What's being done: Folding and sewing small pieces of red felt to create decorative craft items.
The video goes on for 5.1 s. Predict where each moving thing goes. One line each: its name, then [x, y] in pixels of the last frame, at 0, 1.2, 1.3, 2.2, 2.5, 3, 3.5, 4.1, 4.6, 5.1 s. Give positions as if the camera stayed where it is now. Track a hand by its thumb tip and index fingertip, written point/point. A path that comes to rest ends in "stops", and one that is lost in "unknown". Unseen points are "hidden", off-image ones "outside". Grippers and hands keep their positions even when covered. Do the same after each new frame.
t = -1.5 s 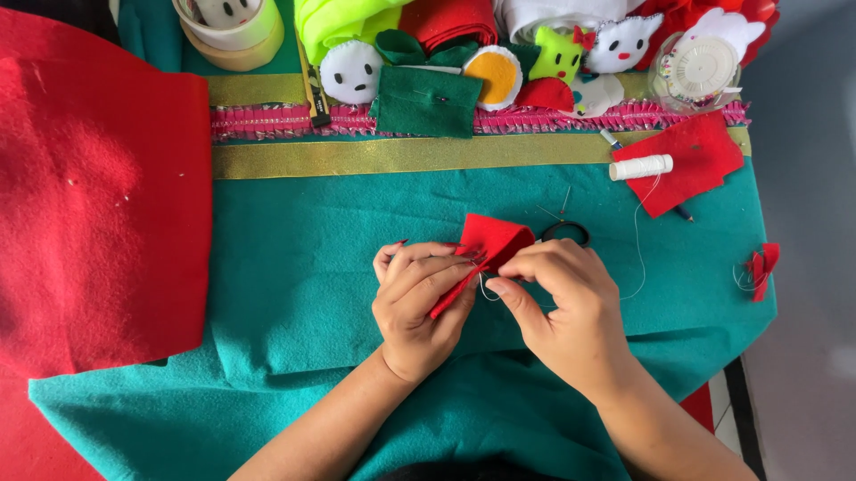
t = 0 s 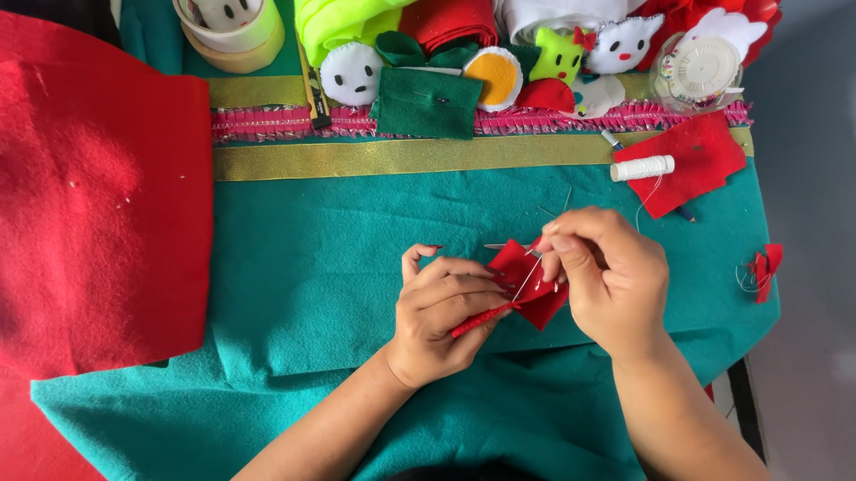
folded red felt pouch: [519, 287] [513, 295] [513, 294] [503, 297] [498, 285] [499, 271] [488, 256] stops
sewing needle with white thread: [538, 249] [510, 291] [510, 291] [501, 313] [497, 315] [480, 379] [488, 281] [484, 275] stops
left hand: [509, 303]/[508, 303] [502, 308]/[501, 307] [504, 306]/[504, 305] [500, 301]/[499, 298] [494, 303]/[496, 296] [485, 287]/[485, 284] [476, 277]/[471, 277] [476, 281]/[476, 277] stops
right hand: [560, 229]/[548, 234] [524, 278]/[515, 281] [518, 280]/[514, 281] [514, 286]/[498, 275] [495, 313]/[490, 311] [493, 424]/[476, 417] [492, 293]/[496, 288] [492, 284]/[490, 277] [491, 284]/[488, 275] [490, 275]/[502, 276]

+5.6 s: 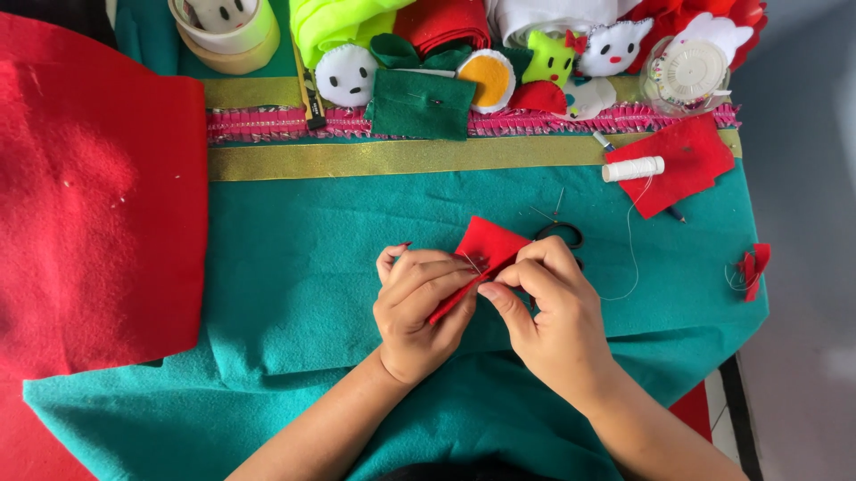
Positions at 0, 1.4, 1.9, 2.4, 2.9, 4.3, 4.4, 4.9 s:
folded red felt pouch: [484, 257] [508, 291] [505, 291] [505, 294] [495, 283] [487, 265] stops
sewing needle with white thread: [473, 265] [514, 280] [509, 288] [507, 288] [497, 303] [489, 284] stops
left hand: [476, 284]/[477, 279] [496, 304]/[496, 306] [494, 303]/[495, 305] [496, 302]/[494, 302] [489, 300]/[488, 297] [477, 282]/[471, 285] stops
right hand: [485, 286]/[496, 286] [531, 257]/[515, 276] [521, 264]/[506, 283] [520, 267]/[501, 266] [500, 308]/[498, 297] [493, 296]/[497, 286] stops

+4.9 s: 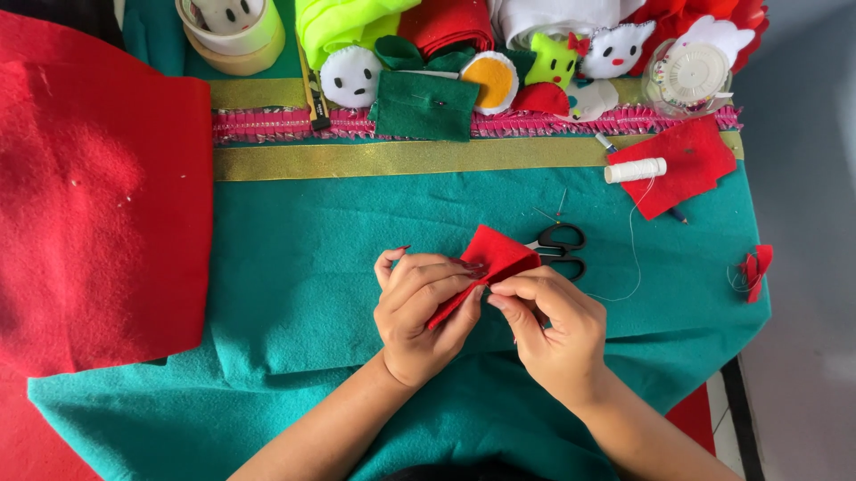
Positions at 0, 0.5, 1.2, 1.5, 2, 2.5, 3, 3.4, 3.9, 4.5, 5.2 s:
folded red felt pouch: [490, 263] [490, 263] [496, 272] [515, 279] [515, 288] [527, 305] [498, 291] [491, 282] [521, 280] [530, 285] [528, 288]
black-handled scissors: [550, 249] [550, 249] [550, 249] [550, 249] [550, 249] [550, 249] [540, 249] [597, 230] [600, 299] [594, 305] [592, 306]
sewing needle with white thread: [487, 286] [487, 288] [487, 285] [506, 294] [504, 294] [561, 280] [479, 256] [470, 251] [490, 265] [506, 284] [511, 292]
left hand: [481, 285]/[478, 285] [483, 289]/[483, 287] [486, 295]/[486, 292] [504, 308]/[507, 302] [509, 307]/[508, 307] [514, 312]/[511, 316] [480, 278]/[476, 256] [463, 268]/[466, 250] [484, 290]/[499, 280] [496, 306]/[514, 299] [500, 314]/[520, 310]
right hand: [494, 296]/[496, 291] [494, 297]/[496, 292] [493, 306]/[512, 304] [516, 293]/[519, 283] [506, 295]/[512, 296] [589, 228]/[573, 243] [560, 270]/[555, 248] [603, 255]/[619, 234] [630, 330]/[629, 284] [628, 327]/[620, 289] [629, 327]/[615, 292]

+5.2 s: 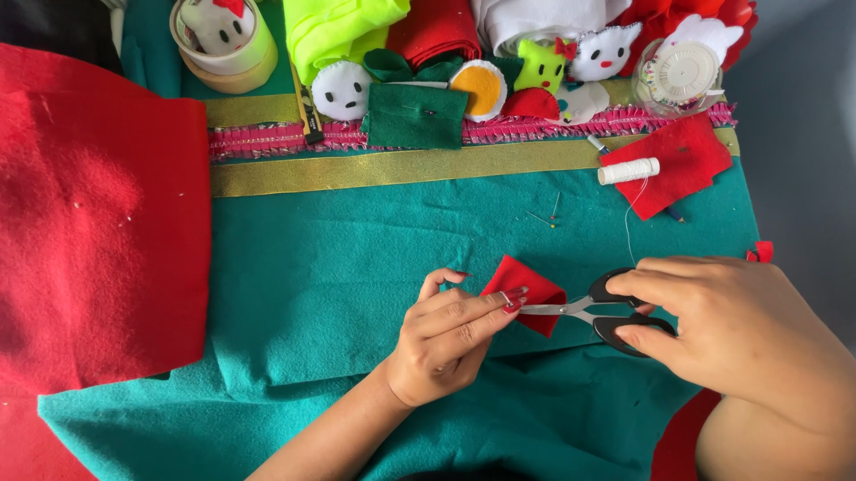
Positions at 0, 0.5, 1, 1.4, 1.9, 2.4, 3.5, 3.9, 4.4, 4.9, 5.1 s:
folded red felt pouch: [522, 294] [522, 300] [527, 300] [528, 301] [523, 302] [509, 303] [478, 294] [469, 297] [472, 294] [475, 305] [474, 304]
black-handled scissors: [587, 310] [585, 315] [595, 318] [585, 316] [599, 273] [503, 214] stops
sewing needle with white thread: [506, 298] [505, 299] [501, 293] [502, 296] [485, 273] [384, 205] stops
left hand: [496, 320]/[514, 316] [495, 324]/[515, 317] [493, 319]/[506, 309] [494, 321]/[509, 312] [493, 315]/[494, 286] [489, 312]/[439, 227] [466, 308]/[440, 240] [443, 305]/[443, 247] [442, 310]/[434, 311] [447, 322]/[460, 263] [445, 324]/[454, 258]
right hand: [628, 329]/[613, 294] [624, 333]/[609, 304] [639, 339]/[621, 305] [624, 338]/[609, 308] [631, 301]/[625, 259] [535, 241]/[527, 236] [498, 269]/[489, 248] [527, 263]/[521, 249] [511, 272]/[508, 261] [503, 272]/[501, 271] [532, 250]/[520, 247]

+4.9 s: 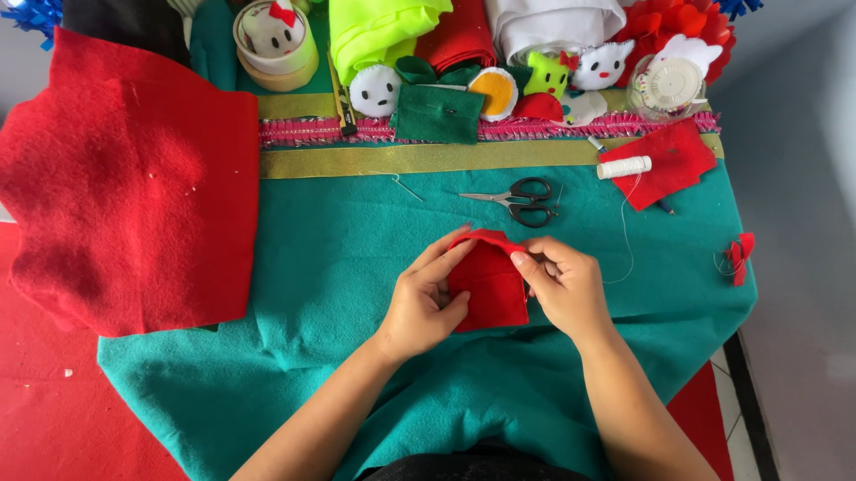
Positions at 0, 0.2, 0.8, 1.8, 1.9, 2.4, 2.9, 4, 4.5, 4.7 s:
black-handled scissors: [515, 200] [515, 200] [511, 197] [573, 232] [584, 247] [561, 285] [558, 284] [556, 213] [555, 205] [555, 205]
left hand: [461, 295]/[474, 241] [460, 297]/[469, 237] [468, 291]/[458, 230] [488, 298]/[490, 239] stops
right hand: [512, 252]/[510, 252] [539, 233]/[527, 233] [529, 205]/[532, 195] [586, 264]/[594, 225] [585, 278]/[598, 245] [566, 311]/[576, 285] [563, 309]/[576, 284] [551, 255]/[550, 252] [521, 259]/[526, 266] [568, 255]/[562, 259]

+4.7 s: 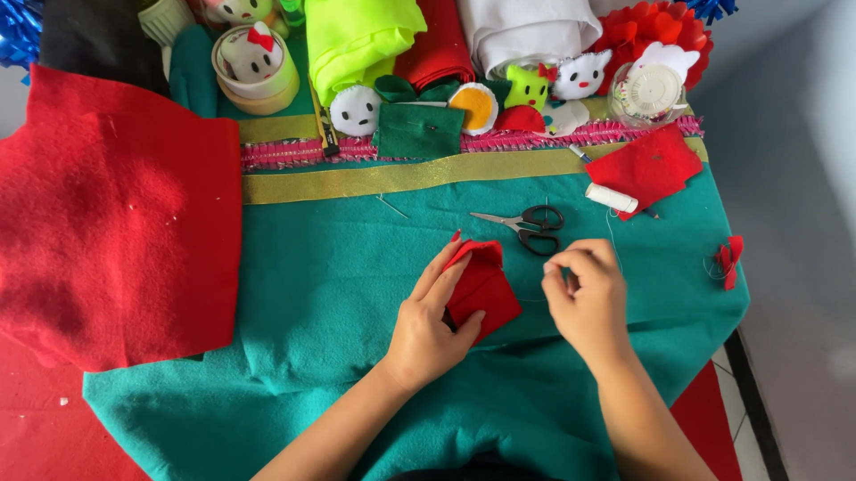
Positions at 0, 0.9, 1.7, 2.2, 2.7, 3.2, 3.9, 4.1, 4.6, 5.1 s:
folded red felt pouch: [481, 289] [482, 289] [483, 292] [467, 300] [444, 287] [423, 275] stops
sewing needle with white thread: [393, 208] [393, 208] [393, 208] [393, 208] [393, 208] [395, 210] [391, 215] [402, 216] [392, 215] [418, 214]
left hand: [477, 312]/[469, 254] [477, 313]/[472, 255] [480, 312]/[472, 262] [444, 324]/[456, 297] [425, 318]/[428, 283] [422, 303]/[394, 283] [407, 281]/[370, 263] [365, 238]/[354, 229] [343, 193]/[336, 182] [354, 221]/[352, 213]
right hand: [556, 266]/[550, 270] [559, 257]/[555, 257] [740, 234]/[759, 276] [428, 225]/[429, 220] [379, 183]/[386, 193] [375, 190]/[384, 197] [406, 216]/[409, 216] [430, 212]/[433, 217] [399, 214]/[402, 214] [436, 219]/[441, 220]

